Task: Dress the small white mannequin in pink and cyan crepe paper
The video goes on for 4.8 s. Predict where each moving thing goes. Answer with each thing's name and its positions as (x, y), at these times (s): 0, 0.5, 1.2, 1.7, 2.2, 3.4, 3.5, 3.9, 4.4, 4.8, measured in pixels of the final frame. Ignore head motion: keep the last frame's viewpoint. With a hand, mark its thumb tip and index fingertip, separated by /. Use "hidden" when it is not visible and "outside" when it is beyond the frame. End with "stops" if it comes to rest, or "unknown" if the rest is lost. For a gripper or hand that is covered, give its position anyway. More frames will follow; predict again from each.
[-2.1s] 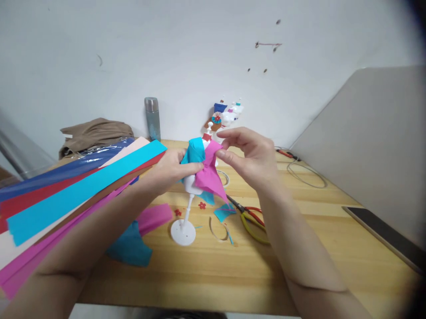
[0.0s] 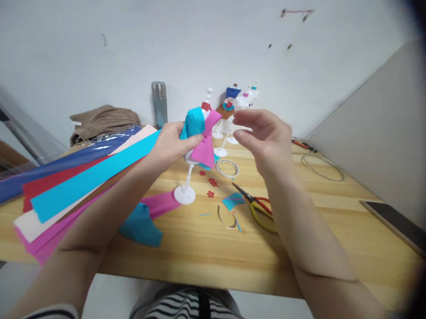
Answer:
small white mannequin on a stand: (196, 144) (196, 151) (196, 158) (183, 143) (196, 153) (189, 148) (191, 149) (201, 150) (205, 153) (206, 152)
pink crepe paper piece: (206, 142) (205, 150) (204, 158) (190, 141) (205, 149) (195, 140) (197, 141) (211, 146) (214, 150) (215, 152)
cyan crepe paper bodice piece: (194, 124) (193, 133) (192, 142) (177, 126) (193, 135) (184, 131) (186, 132) (199, 135) (205, 141) (205, 140)
right hand: (227, 133)/(232, 118) (225, 143)/(225, 137) (221, 148)/(223, 148) (226, 174)/(228, 175) (205, 147)/(215, 151) (197, 159)/(189, 152) (200, 152)/(194, 148) (206, 146)/(218, 107) (201, 143)/(212, 111) (205, 144)/(216, 113)

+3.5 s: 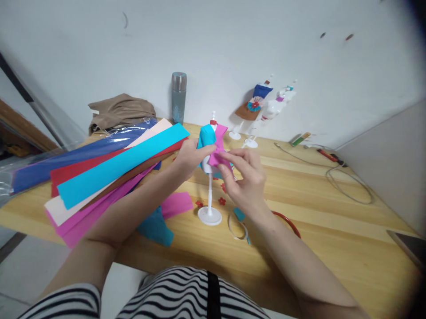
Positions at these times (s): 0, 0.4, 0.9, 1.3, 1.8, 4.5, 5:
small white mannequin on a stand: (210, 156) (223, 162) (227, 165) (227, 163) (230, 161) (232, 153) (231, 154)
pink crepe paper piece: (218, 149) (235, 160) (239, 166) (238, 165) (240, 163) (241, 157) (241, 157)
cyan crepe paper bodice piece: (207, 137) (222, 144) (228, 150) (228, 149) (229, 147) (230, 144) (231, 142)
left hand: (216, 148)/(208, 152) (227, 155)/(216, 161) (231, 162)/(230, 129) (231, 164)/(235, 131) (212, 158)/(206, 160) (239, 130)/(242, 135) (240, 130)/(243, 134)
right hand: (221, 163)/(215, 158) (232, 163)/(250, 115) (227, 158)/(242, 120) (229, 156)/(246, 122) (231, 150)/(249, 120) (237, 145)/(243, 136) (238, 145)/(242, 138)

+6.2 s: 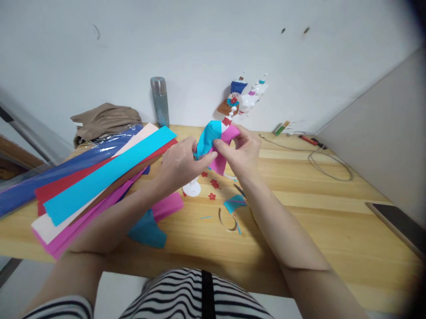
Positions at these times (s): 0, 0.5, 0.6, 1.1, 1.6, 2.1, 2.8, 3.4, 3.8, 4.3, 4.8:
left hand: (207, 154)/(192, 157) (197, 139)/(192, 152) (200, 141)/(190, 151) (195, 155)/(199, 156) (196, 151)/(205, 155) (201, 153)/(202, 157) (202, 155)/(201, 143) (208, 155)/(208, 147) unknown

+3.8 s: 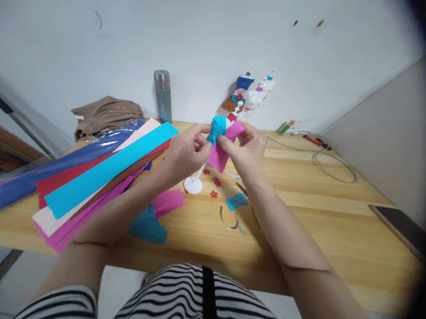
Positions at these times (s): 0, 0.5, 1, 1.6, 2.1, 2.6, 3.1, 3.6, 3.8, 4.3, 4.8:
right hand: (218, 136)/(222, 134) (218, 138)/(221, 133) (216, 138)/(221, 134) (216, 138)/(220, 135) (216, 139)/(219, 134) (216, 138)/(220, 135) (216, 138)/(221, 135) (216, 138)/(222, 136) (217, 138)/(220, 135) (216, 138)/(219, 134) (207, 147)/(217, 131)

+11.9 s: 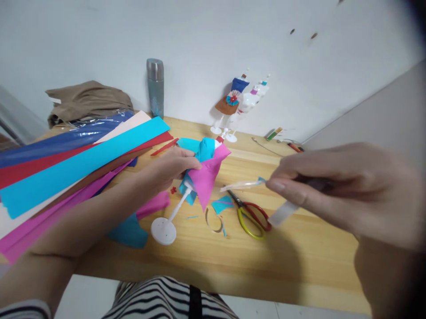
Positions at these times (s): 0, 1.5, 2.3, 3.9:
small white mannequin on a stand: (191, 179) (188, 206) (187, 209) (190, 210)
pink crepe paper piece: (208, 174) (201, 210) (200, 211) (202, 218)
cyan crepe paper bodice piece: (206, 151) (211, 189) (210, 190) (202, 197)
white tape roll: (288, 209) (252, 222) (253, 227) (245, 221)
left hand: (199, 168)/(191, 169) (206, 203)/(196, 196) (203, 200)/(196, 196) (210, 193)/(203, 197)
right hand: (262, 183)/(293, 207) (223, 199)/(243, 209) (226, 206)/(248, 212) (217, 199)/(235, 211)

